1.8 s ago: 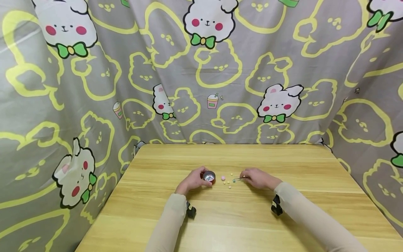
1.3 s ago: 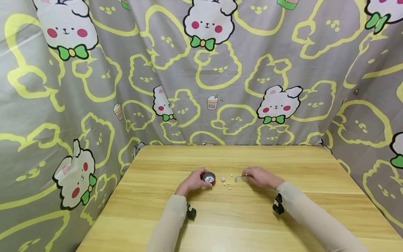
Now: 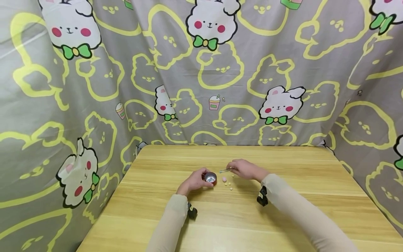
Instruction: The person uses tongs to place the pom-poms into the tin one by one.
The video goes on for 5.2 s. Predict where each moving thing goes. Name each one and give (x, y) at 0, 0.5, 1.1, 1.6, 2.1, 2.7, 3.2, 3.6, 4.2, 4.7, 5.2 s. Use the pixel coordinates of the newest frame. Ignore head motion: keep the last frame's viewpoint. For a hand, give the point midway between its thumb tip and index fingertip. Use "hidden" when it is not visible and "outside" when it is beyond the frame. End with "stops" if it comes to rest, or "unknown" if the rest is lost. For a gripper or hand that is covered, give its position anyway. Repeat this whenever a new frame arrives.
metal tongs: (227, 170) (221, 172) (219, 173) (221, 173) (229, 170) (239, 170) (239, 171) stops
green pom-pom: (220, 172) (214, 173) (212, 175) hidden hidden hidden hidden hidden hidden hidden hidden
right hand: (229, 171) (222, 173) (220, 175) (221, 175) (231, 173) (241, 172) (241, 174) (239, 176) (241, 176) stops

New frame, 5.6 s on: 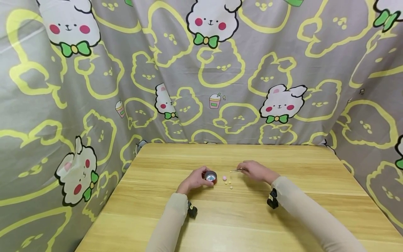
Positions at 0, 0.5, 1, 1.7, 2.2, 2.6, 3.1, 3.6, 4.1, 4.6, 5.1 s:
metal tongs: (238, 170) (229, 169) (222, 171) (220, 173) (220, 172) (224, 172) (229, 174) (234, 177) (237, 179) (237, 181) (238, 184)
pale yellow pom-pom: (230, 172) (222, 170) (215, 172) (213, 175) hidden hidden hidden hidden hidden hidden hidden
right hand: (240, 172) (231, 171) (224, 172) (222, 174) (221, 174) (224, 174) (230, 176) (236, 179) (239, 182) (239, 184) (239, 187)

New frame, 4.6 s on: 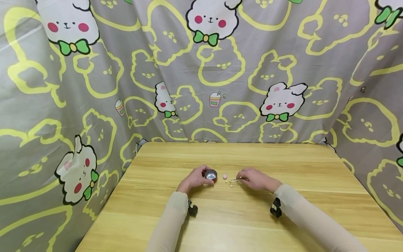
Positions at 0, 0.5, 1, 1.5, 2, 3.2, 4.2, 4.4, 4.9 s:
metal tongs: (237, 180) (238, 183) (239, 183) (239, 184) (240, 183) (234, 170) (221, 170) stops
white pom-pom: (231, 185) (231, 185) (231, 185) (231, 185) (233, 185) (227, 170) (214, 171) stops
right hand: (239, 182) (239, 185) (240, 186) (241, 186) (242, 185) (237, 172) (223, 171) stops

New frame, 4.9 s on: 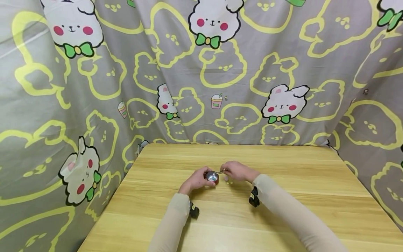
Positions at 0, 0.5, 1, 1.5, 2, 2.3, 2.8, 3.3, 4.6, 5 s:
metal tongs: (221, 172) (221, 172) (230, 171) (239, 174) (240, 178) (239, 180) (239, 181) (240, 181) (240, 174) (237, 170)
yellow pom-pom: (231, 183) (231, 183) (231, 183) (231, 183) (231, 183) (231, 183) (231, 183) (232, 183) (233, 175) (230, 172)
right hand: (222, 174) (222, 174) (231, 174) (240, 177) (242, 181) (242, 183) (241, 184) (241, 184) (242, 176) (238, 172)

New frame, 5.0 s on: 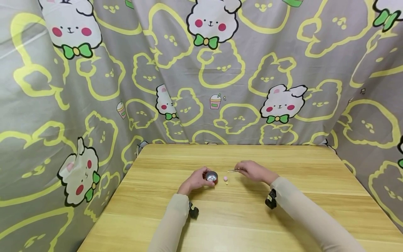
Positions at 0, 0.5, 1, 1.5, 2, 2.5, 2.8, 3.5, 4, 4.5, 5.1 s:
metal tongs: (236, 170) (228, 168) (223, 168) (220, 171) (219, 172) (222, 173) (225, 173) (233, 175) (234, 179) stops
yellow pom-pom: (229, 172) (221, 169) (216, 170) (213, 173) (212, 175) hidden hidden hidden hidden hidden hidden
right hand: (237, 172) (230, 170) (224, 171) (221, 173) (220, 174) (223, 174) (226, 175) (234, 177) (235, 181) stops

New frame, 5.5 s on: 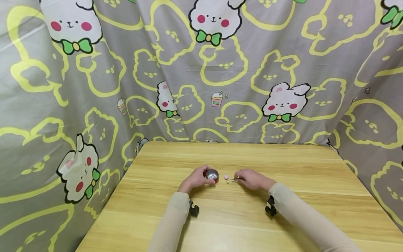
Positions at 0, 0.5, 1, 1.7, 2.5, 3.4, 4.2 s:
metal tongs: (235, 179) (236, 177) (238, 175) (234, 169) (226, 167) (222, 169) (221, 168)
yellow pom-pom: (228, 181) (229, 178) (231, 175) (227, 170) (219, 168) (215, 170) (214, 170)
right hand: (237, 182) (238, 180) (239, 177) (236, 171) (228, 169) (223, 171) (222, 171)

